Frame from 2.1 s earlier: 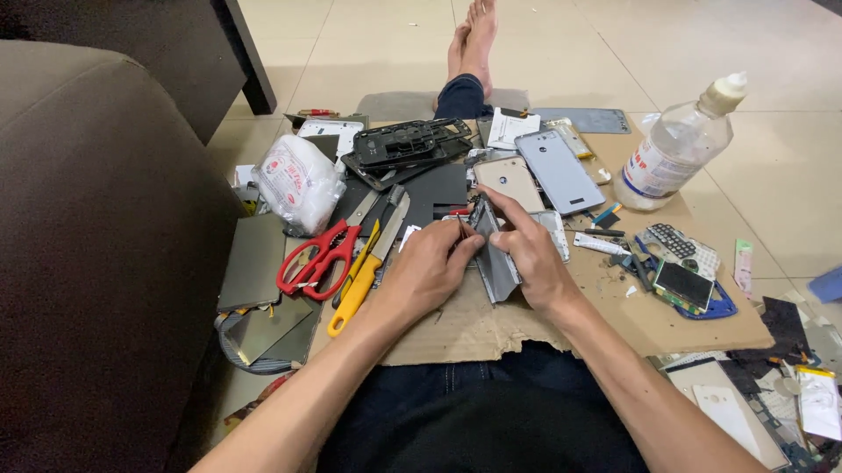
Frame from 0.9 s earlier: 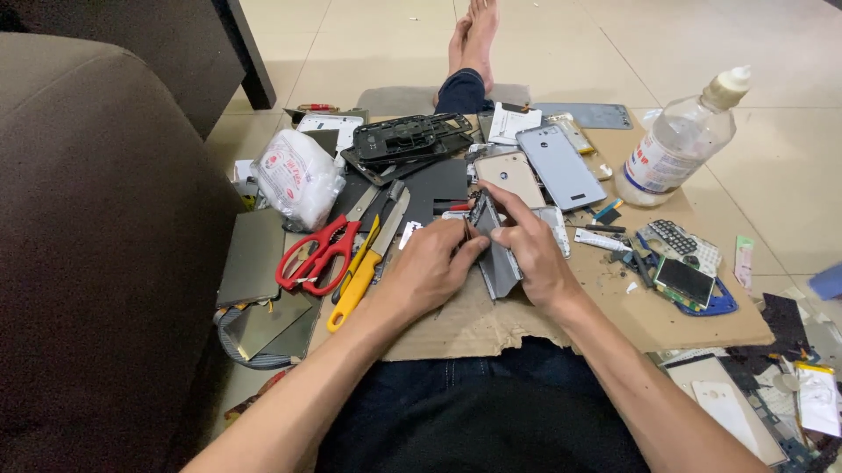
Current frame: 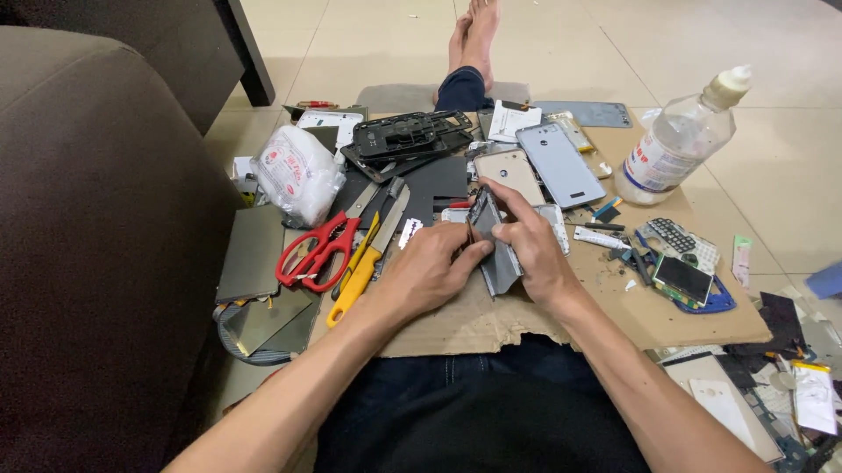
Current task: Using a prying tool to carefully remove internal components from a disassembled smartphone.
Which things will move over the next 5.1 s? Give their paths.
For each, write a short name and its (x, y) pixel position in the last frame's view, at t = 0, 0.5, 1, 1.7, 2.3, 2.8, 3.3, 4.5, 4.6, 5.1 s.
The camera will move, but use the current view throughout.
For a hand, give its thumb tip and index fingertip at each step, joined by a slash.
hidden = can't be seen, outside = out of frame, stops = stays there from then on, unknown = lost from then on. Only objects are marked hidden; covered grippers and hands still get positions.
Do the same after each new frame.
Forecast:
thin metal prying tool: (470, 231) (463, 219) (465, 225) (470, 224) (470, 225) (470, 230) (462, 221) (460, 222) (452, 220) (448, 223)
left hand: (482, 244)/(480, 256) (474, 229)/(465, 237) (478, 235)/(465, 252) (482, 238)/(469, 257) (481, 236)/(464, 257) (484, 242)/(469, 262) (472, 225)/(460, 240) (470, 232)/(459, 243) (466, 225)/(457, 234) (459, 233)/(461, 219)

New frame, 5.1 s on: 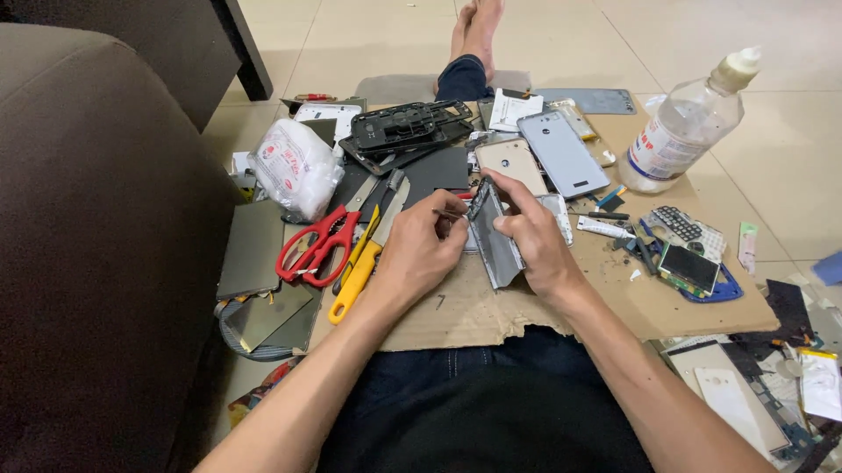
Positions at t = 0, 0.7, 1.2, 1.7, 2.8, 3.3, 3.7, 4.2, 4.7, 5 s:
thin metal prying tool: (451, 215) (459, 211) (464, 208) (466, 206) (464, 209) (463, 206) (468, 198) (478, 208) stops
left hand: (462, 225)/(464, 211) (474, 218)/(468, 222) (476, 216)/(465, 223) (481, 215)/(463, 226) (480, 225)/(464, 241) (480, 226)/(467, 241) (483, 217)/(466, 238) (488, 224)/(471, 248) stops

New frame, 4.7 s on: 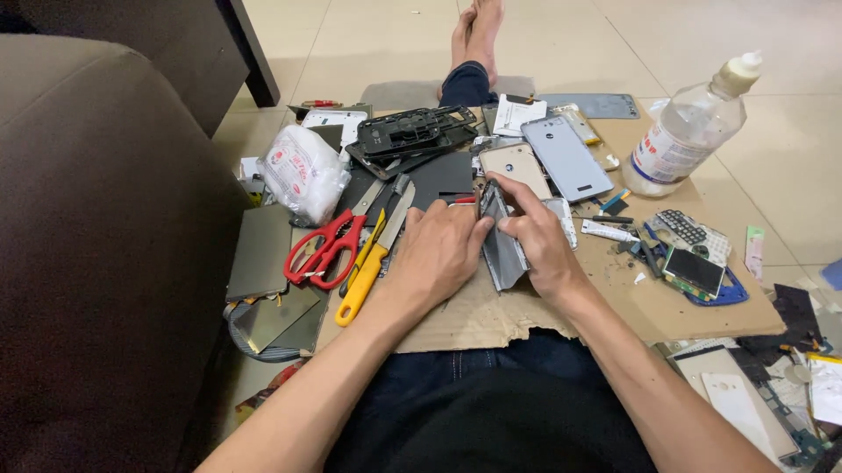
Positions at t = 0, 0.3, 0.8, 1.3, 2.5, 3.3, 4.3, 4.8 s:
thin metal prying tool: (476, 206) (477, 204) (473, 200) (474, 203) (459, 228) (458, 234) (465, 215) (469, 219)
left hand: (488, 222)/(469, 242) (489, 222)/(471, 244) (484, 218)/(468, 245) (484, 221)/(467, 246) (468, 239)/(476, 240) (479, 244)/(475, 242) (481, 220)/(477, 230) (486, 225)/(481, 236)

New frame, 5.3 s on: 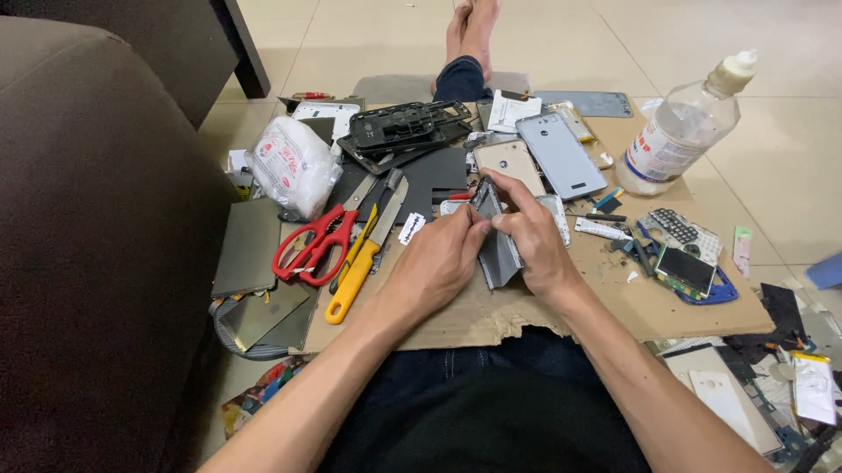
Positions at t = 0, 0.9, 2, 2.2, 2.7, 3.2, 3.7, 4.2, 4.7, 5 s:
thin metal prying tool: (470, 214) hidden (459, 256) (459, 256) (459, 256) (459, 256) (459, 256) (459, 256) (442, 243) (438, 209)
double-edge razor blade: (412, 227) (412, 227) (415, 226) (425, 227) (465, 221) (464, 222) (464, 222) (432, 192) (424, 197) (424, 197)
left hand: (482, 217)/(478, 233) (487, 230)/(480, 250) (420, 233)/(396, 231) (424, 234)/(405, 237) (458, 231)/(457, 230) (459, 232)/(457, 232) (455, 233)/(452, 234) (424, 226)/(430, 212) (420, 255)/(435, 246) (444, 233)/(450, 219)

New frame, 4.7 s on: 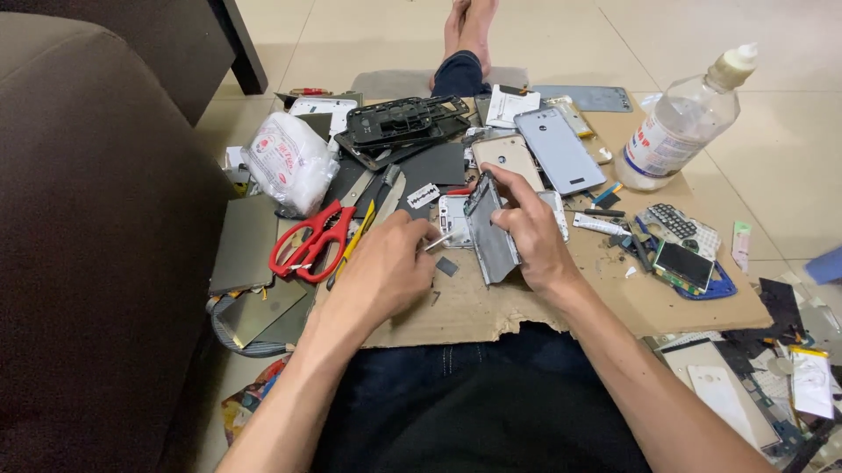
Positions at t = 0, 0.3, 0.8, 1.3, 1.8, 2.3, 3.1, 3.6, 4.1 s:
thin metal prying tool: (439, 240) (435, 207) (447, 199) (446, 205) (447, 208) (447, 211) stops
left hand: (418, 253)/(433, 244) (442, 231)/(448, 218) (453, 208)/(456, 201) (457, 217)/(460, 215) (456, 219)/(463, 217) (456, 221)/(465, 223) (462, 221)/(468, 221) stops

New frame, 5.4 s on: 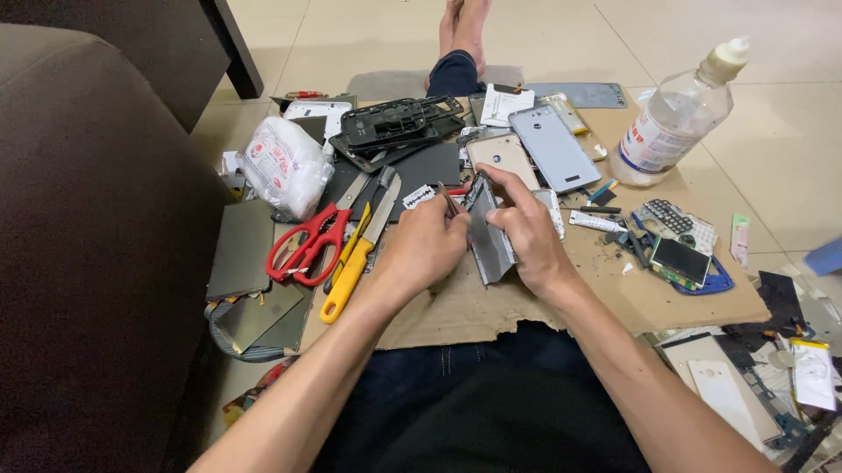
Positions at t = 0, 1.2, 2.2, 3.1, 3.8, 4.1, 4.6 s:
thin metal prying tool: (449, 201) (446, 226) (446, 219) (452, 217) (438, 213) (441, 209) (452, 197)
left hand: (463, 220)/(461, 230) (462, 238)/(469, 241) (463, 235)/(470, 238) (464, 234)/(464, 242) (457, 229)/(462, 233) (461, 230)/(464, 238) (465, 218)/(465, 215)

